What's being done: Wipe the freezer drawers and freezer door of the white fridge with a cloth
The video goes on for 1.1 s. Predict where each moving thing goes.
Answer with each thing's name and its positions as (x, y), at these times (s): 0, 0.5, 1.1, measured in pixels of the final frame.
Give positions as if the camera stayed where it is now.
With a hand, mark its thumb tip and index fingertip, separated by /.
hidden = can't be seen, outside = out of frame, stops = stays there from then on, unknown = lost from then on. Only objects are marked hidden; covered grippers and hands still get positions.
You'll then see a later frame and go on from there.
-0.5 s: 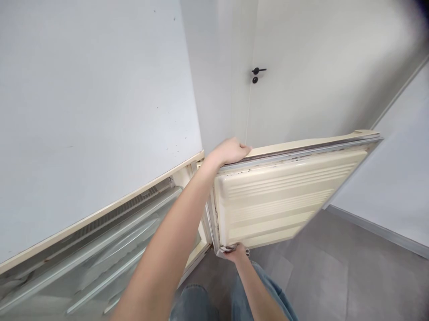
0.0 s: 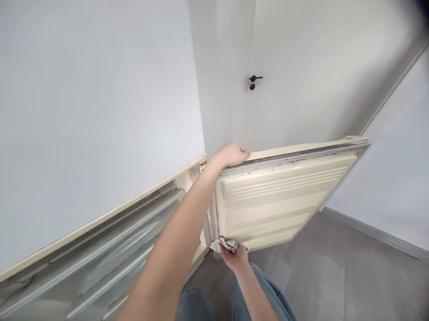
white cleaning cloth: (225, 245) (244, 207) (268, 177)
white freezer door with cream lining: (282, 196) (280, 201) (276, 208)
left hand: (252, 153)/(240, 158) (251, 153)/(247, 162) (252, 155)/(250, 160)
right hand: (234, 243)/(231, 239) (234, 228)/(234, 206) (265, 194)/(264, 176)

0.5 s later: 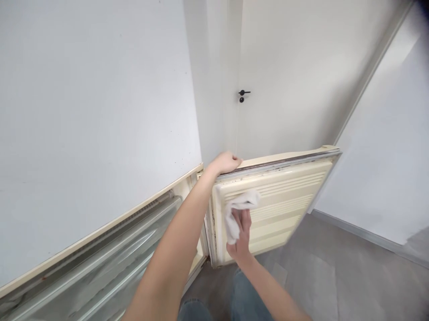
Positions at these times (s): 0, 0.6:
white cleaning cloth: (238, 210) (258, 182)
right hand: (230, 231)/(229, 210) (256, 198)/(255, 181)

